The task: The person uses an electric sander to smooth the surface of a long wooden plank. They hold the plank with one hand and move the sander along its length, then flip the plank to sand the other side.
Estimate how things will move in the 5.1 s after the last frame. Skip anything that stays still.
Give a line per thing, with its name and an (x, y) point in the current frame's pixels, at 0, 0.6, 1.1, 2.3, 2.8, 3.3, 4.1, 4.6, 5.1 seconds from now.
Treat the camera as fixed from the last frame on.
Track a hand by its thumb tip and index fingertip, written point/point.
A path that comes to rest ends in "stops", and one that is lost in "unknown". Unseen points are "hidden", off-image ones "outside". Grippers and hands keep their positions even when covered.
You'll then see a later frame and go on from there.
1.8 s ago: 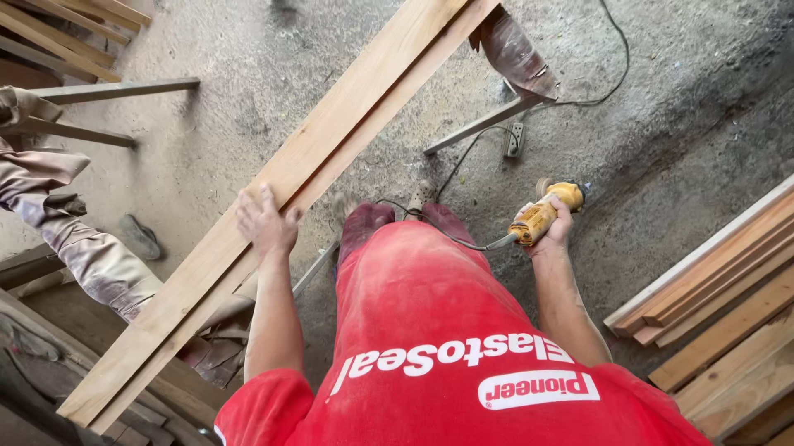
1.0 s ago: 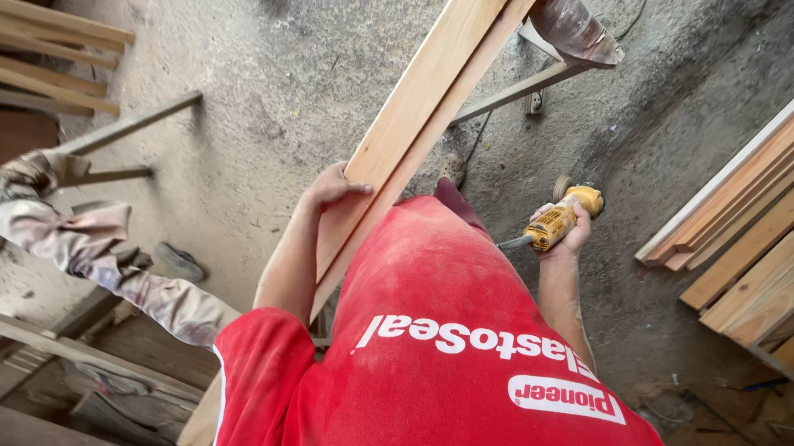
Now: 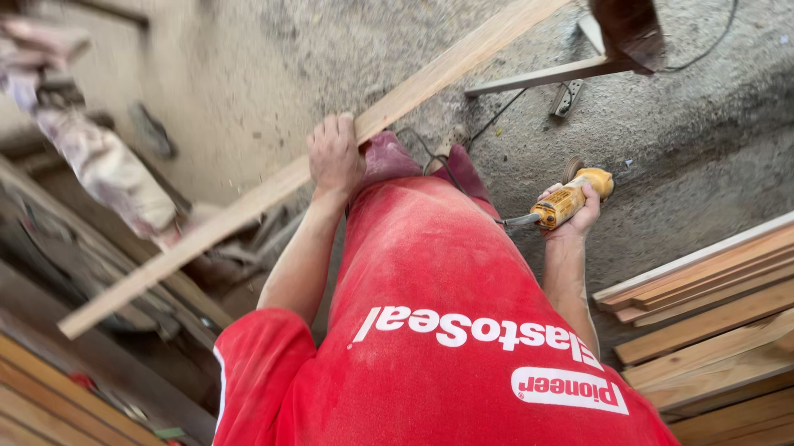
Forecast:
long wooden plank: (391, 109) (389, 93) (324, 115) (324, 115) (324, 115) (120, 311) (129, 309) (134, 306) (149, 291)
yellow corded electric sander: (571, 198) (570, 176) (462, 229) (124, 363) (89, 362) (93, 362) (119, 349) (127, 350) (83, 367)
left hand: (362, 139)/(350, 118) (330, 179)/(306, 147) (313, 282)/(298, 257) (216, 382)/(185, 376) (79, 332)/(99, 299) (79, 331)/(94, 299) (92, 321)/(99, 306) (95, 319)/(105, 306) (104, 314)/(112, 297)
right hand: (589, 184)/(566, 180) (579, 162)/(557, 162) (466, 219)/(453, 210) (140, 383)/(139, 356) (105, 385)/(105, 363) (107, 385)/(107, 362) (127, 370)/(135, 348) (131, 368)/(143, 346) (93, 387)/(98, 366)

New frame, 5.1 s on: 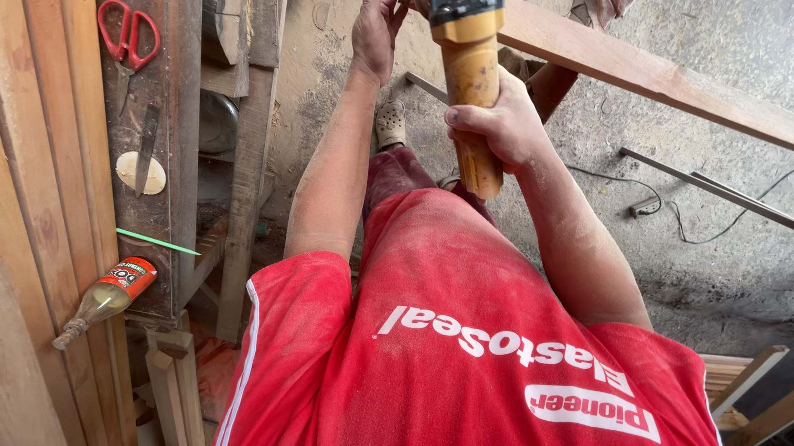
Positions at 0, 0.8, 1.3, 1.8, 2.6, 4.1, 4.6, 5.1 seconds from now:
long wooden plank: (658, 82) (720, 96) (615, 66) (576, 47) (587, 55) (632, 71) (698, 96) (708, 103)
yellow corded electric sander: (471, 68) (636, 133) (691, 171) (670, 154) outside outside outside outside
left hand: outside outside (493, 39)/outside (499, 10)/outside (486, 34)/(514, 5) (508, 41)/(530, 0) (656, 87)/(694, 61) (644, 90)/(691, 67)
right hand: (451, 114)/(461, 85) (608, 161)/(610, 143) (672, 180)/(670, 165) (642, 168)/(645, 151) outside outside outside outside

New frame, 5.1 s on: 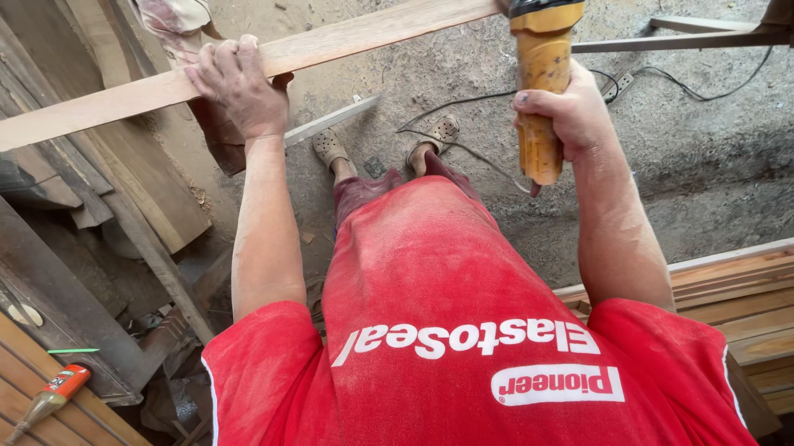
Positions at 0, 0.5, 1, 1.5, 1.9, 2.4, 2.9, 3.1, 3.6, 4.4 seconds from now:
long wooden plank: (341, 40) (366, 33) (346, 37) (315, 51) (318, 51) (317, 45) (380, 24) (407, 16) outside outside
yellow corded electric sander: (543, 64) (657, 44) (547, 60) (374, 105) (446, 89) (416, 93) (643, 41) (766, 17) (700, 24) outside
left hand: (249, 78)/(251, 39) (273, 75)/(250, 41) (243, 78)/(244, 41) (252, 72)/(244, 40) (252, 69)/(238, 32) (250, 68)/(246, 37) (241, 81)/(239, 43) (285, 84)/(233, 32) (446, 11)/outside (469, 10)/outside
right hand: (519, 97)/(527, 71) (632, 73)/(636, 51) (526, 95)/(531, 68) (369, 145)/(371, 114) (429, 123)/(440, 98) (405, 131)/(413, 101) (617, 80)/(620, 56) (739, 52)/(733, 32) (681, 65)/(677, 36) outside

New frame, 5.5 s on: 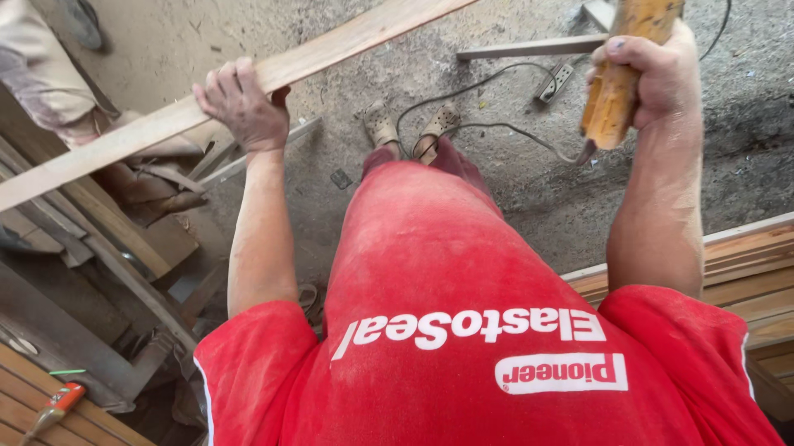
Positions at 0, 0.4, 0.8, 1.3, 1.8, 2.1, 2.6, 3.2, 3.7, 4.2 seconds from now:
long wooden plank: (298, 64) (299, 62) (295, 56) (377, 21) (362, 26) (383, 23) (379, 25) (377, 28) (378, 22) (376, 11)
yellow corded electric sander: (639, 31) (413, 98) (478, 77) outside outside outside outside outside outside outside
left hand: (272, 79)/(249, 66) (265, 82)/(251, 58) (258, 82)/(252, 60) (418, 27)/outside outside (483, 0)/outside outside outside outside outside
right hand: (614, 55)/(615, 20) (399, 134)/(408, 100) (462, 115)/(468, 86) (773, 13)/outside (706, 34)/outside outside outside (720, 30)/outside outside (688, 35)/(684, 9)

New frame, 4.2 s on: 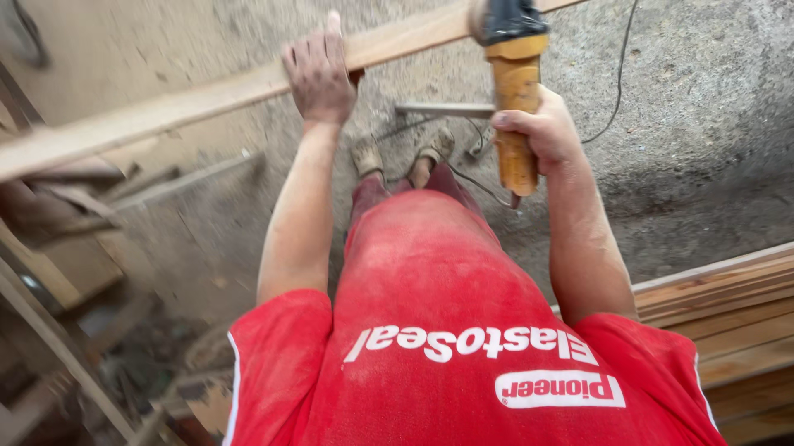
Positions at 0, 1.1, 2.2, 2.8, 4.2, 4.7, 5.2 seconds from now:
long wooden plank: (304, 68) outside outside outside outside (512, 9) (527, 3)
yellow corded electric sander: (516, 82) (636, 236) (780, 256) outside outside outside outside
left hand: (341, 57)/(330, 20) (572, 286)/(585, 262) (506, 197)/(493, 187) (720, 104)/(697, 75) (561, 25)/outside (503, 25)/outside (492, 30)/outside
right hand: (501, 118)/(502, 98) (654, 232)/(630, 220) outside/(790, 232) outside outside/(789, 10) outside (745, 39)/(734, 15)

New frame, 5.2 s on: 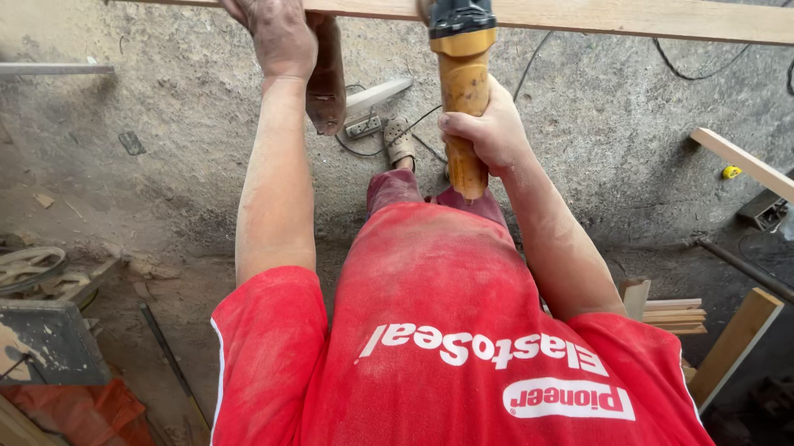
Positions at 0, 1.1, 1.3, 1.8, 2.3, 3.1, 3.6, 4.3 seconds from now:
long wooden plank: (403, 6) outside outside outside (329, 4) (387, 15) (382, 17) (384, 23)
yellow corded electric sander: (463, 74) (567, 90) (637, 102) (575, 113) (712, 101) outside outside outside
left hand: (278, 14)/outside (266, 12)/outside (272, 10)/outside (359, 26)/outside (467, 12)/outside (483, 38)/outside (468, 40)/(467, 0) (468, 38)/outside
right hand: (451, 120)/(460, 92) (538, 123)/(549, 99) (608, 125)/(614, 105) (557, 142)/(564, 113) (686, 130)/(690, 105) outside outside outside

